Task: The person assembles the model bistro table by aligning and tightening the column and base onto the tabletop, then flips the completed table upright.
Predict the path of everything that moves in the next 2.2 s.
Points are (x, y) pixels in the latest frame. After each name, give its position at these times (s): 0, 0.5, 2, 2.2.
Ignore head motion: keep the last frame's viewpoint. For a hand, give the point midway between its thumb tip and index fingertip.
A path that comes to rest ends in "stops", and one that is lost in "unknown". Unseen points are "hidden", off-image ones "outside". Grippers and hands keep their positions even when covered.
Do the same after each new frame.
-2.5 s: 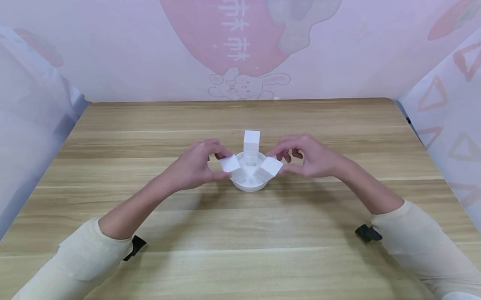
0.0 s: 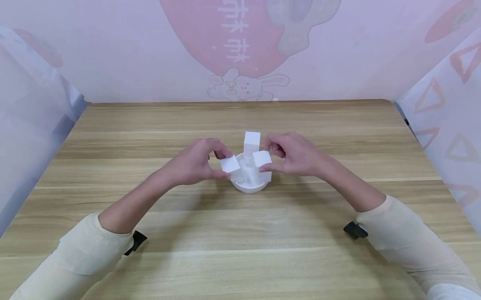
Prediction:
right hand: (256, 163) (254, 162) (259, 169) (260, 176)

